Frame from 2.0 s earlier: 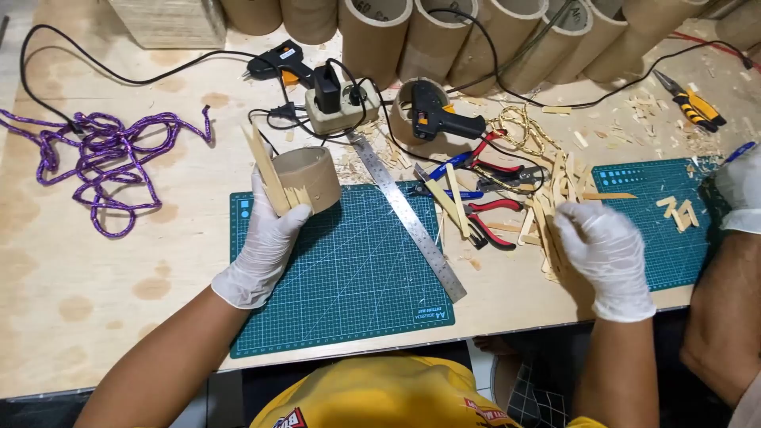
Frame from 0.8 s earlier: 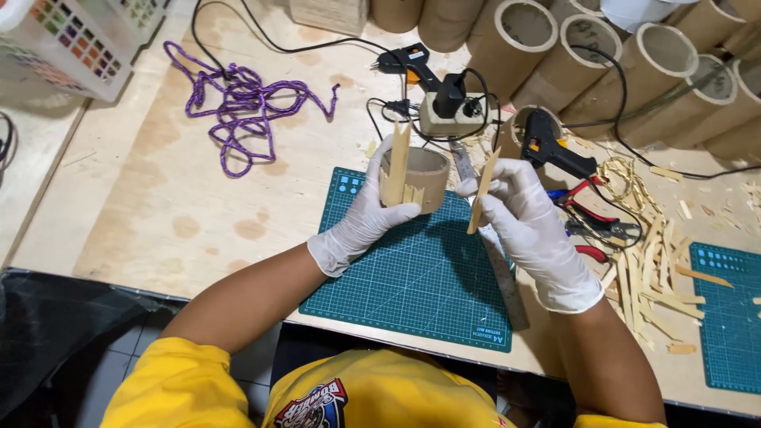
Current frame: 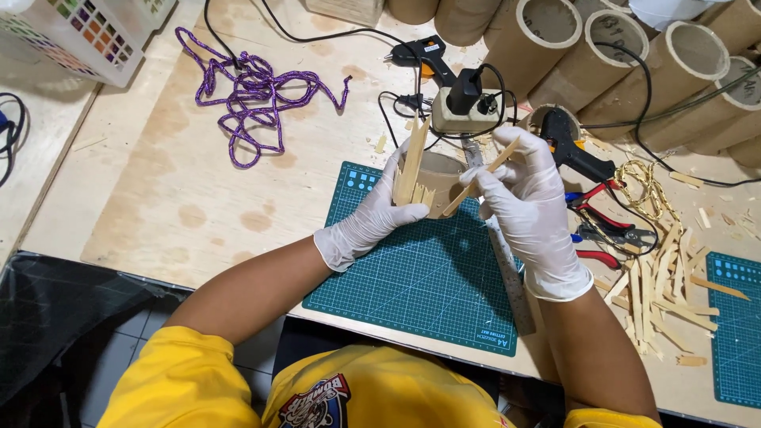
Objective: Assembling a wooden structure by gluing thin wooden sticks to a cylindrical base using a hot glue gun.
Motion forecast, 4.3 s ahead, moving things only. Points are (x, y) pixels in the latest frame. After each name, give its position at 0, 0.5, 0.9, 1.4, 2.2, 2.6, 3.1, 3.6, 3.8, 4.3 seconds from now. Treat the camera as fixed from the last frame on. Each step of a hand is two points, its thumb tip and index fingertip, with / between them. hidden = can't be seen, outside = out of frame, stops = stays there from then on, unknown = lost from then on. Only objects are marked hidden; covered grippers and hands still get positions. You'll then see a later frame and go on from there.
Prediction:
pointed tan wooden stick: (480, 177) (468, 185) (462, 183) (457, 186) (456, 188) (455, 187) (452, 183) stops
right hand: (476, 172)/(497, 132) (460, 179)/(488, 121) (451, 173)/(481, 110) (456, 184)/(479, 128) (453, 184)/(475, 131) (451, 184)/(476, 124) (452, 186)/(473, 131) (448, 185)/(468, 135) (448, 187)/(468, 135) (441, 192)/(465, 132)

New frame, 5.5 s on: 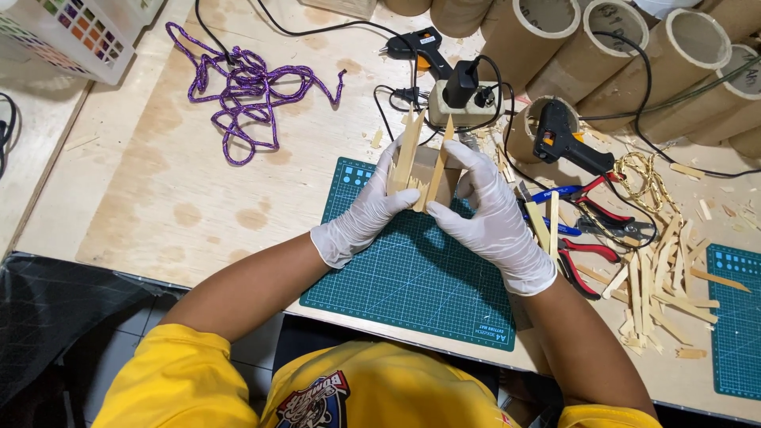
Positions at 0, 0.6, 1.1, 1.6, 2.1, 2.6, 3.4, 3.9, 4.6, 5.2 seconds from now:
short cardboard cylinder with glued sticks: (424, 178) (425, 178) (426, 178) (429, 182) (428, 183) (429, 184) (430, 186) (432, 190) (438, 203) (434, 189)
pointed tan wooden stick: (439, 164) (438, 164) (440, 162) (457, 167) (452, 167) (449, 168) (450, 171) (452, 180) (466, 199) (450, 175)
left hand: (423, 193)/(409, 136) (423, 191)/(406, 134) (426, 188)/(409, 131) (436, 220)/(406, 133) (432, 209)/(409, 136) (435, 209)/(415, 140) (432, 208)/(417, 144) (437, 214)/(424, 146) (440, 228)/(435, 147) (434, 205)/(422, 140)
right hand: (426, 203)/(447, 136) (426, 201)/(448, 134) (483, 184)/(485, 144) (445, 211)/(459, 163) (437, 213)/(453, 163) (434, 212)/(449, 164) (429, 222)/(449, 164) (436, 226)/(466, 161) (464, 190)/(473, 163) (437, 216)/(466, 151)

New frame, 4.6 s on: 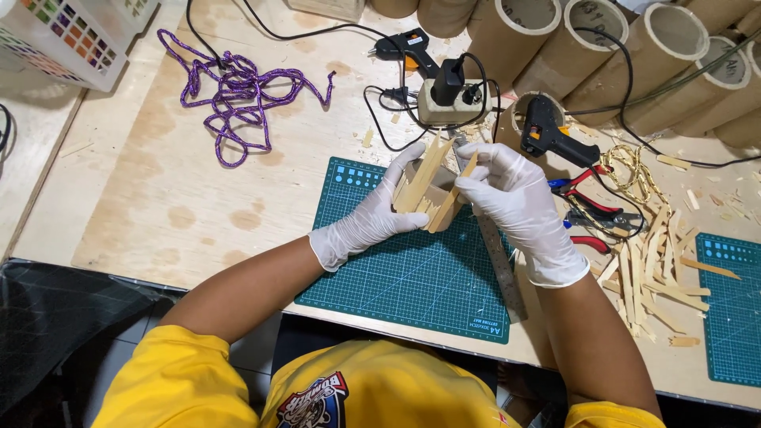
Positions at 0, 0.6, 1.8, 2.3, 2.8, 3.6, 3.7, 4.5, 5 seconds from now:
short cardboard cylinder with glued sticks: (428, 197) (423, 183) (424, 189) (424, 189) (410, 160) (407, 161) (406, 161) (411, 166) (411, 166)
pointed tan wooden stick: (454, 193) (438, 169) (441, 177) (440, 177) (442, 145) (417, 144) stops
black hot glue gun: (551, 134) (551, 134) (551, 134) (551, 134) (551, 134) (551, 134) (551, 134) (548, 128) (499, 206)
left hand: (430, 221)/(424, 142) (423, 198)/(411, 136) (426, 206)/(418, 144) (428, 207)/(415, 144) (427, 199)/(376, 119) (417, 188)/(382, 114) (420, 187)/(382, 113) (411, 191)/(387, 125) (416, 194)/(387, 128)
right hand: (452, 183)/(460, 157) (426, 209)/(452, 145) (428, 221)/(455, 150) (425, 221)/(452, 151) (419, 197)/(442, 135) (443, 206)/(438, 162) (446, 204)/(438, 160) (561, 156)/(560, 119) (493, 230)/(481, 207)

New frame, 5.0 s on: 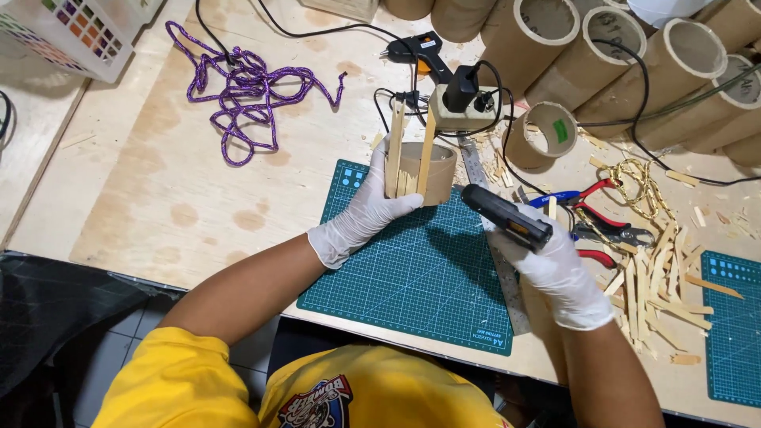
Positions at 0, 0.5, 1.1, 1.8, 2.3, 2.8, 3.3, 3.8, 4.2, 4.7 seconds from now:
black hot glue gun: (508, 218) (464, 237) (486, 218) (484, 218) stops
right hand: (500, 241)/(489, 217) (445, 253)/(446, 208) (470, 238)/(462, 233) (473, 237)/(468, 237) (476, 244)/(469, 232) (474, 248)/(468, 233) (475, 249)/(474, 227) stops

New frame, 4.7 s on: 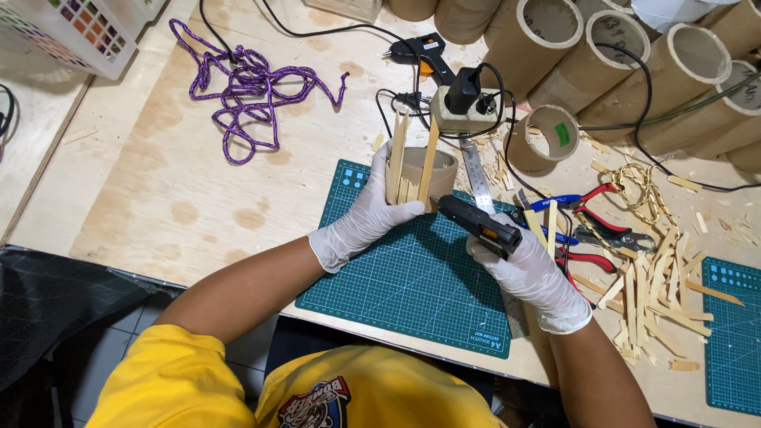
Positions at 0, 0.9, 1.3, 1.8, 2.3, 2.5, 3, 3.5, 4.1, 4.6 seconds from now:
short cardboard cylinder with glued sticks: (422, 180) (419, 179) (421, 176) (435, 186) (433, 186) (429, 187) (429, 194) stops
pointed tan wooden stick: (428, 160) (426, 162) (424, 163) (427, 163) (426, 164) (429, 173) (440, 176) (437, 176) (443, 180) (446, 184)
black hot glue gun: (480, 225) (474, 227) (562, 151) (572, 150) stops
pointed pale wooden stick: hidden hidden hidden hidden hidden hidden (599, 253) (477, 195) (459, 187) (456, 189)
left hand: (426, 210)/(400, 140) (425, 211)/(396, 138) (433, 208)/(394, 139) (435, 213)/(417, 139) (434, 212)/(417, 137) (430, 215)/(410, 142) (428, 220)/(411, 144) (430, 221)/(412, 145) (429, 227)/(415, 150) (429, 229)/(417, 149)
right hand: (473, 249)/(475, 229) (470, 250)/(471, 238) (563, 189)/(579, 145) (727, 251)/(737, 235) (627, 300)/(642, 290) (636, 301)/(638, 300) (595, 261)/(593, 259) (470, 196)/(507, 116) (468, 180)/(485, 120) (459, 183)/(478, 127)

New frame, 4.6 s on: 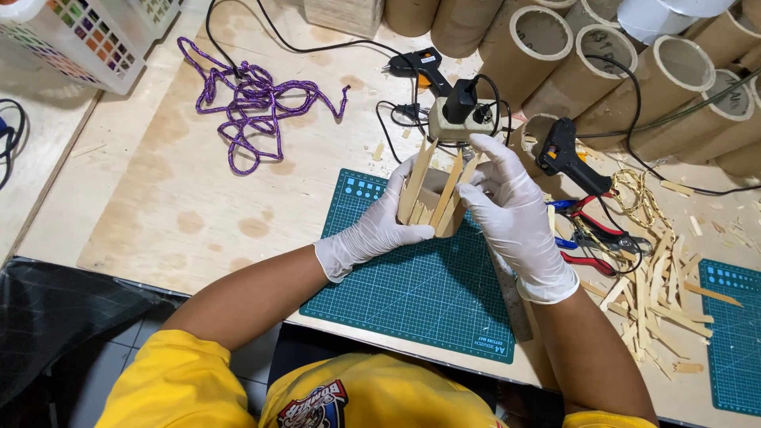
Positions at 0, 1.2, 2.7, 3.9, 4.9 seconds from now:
short cardboard cylinder with glued sticks: (433, 202) (431, 203) (431, 205) (423, 191) (423, 189)
pointed tan wooden stick: (447, 190) (446, 191) (443, 195) (438, 177) (433, 178)
pointed pale wooden stick: (458, 194) (455, 198) (452, 200) (447, 182) (443, 182)
right hand: (460, 188)/(478, 134) (452, 186)/(469, 138) (446, 191)/(463, 144) (435, 215)/(431, 190) (433, 216)/(428, 190)

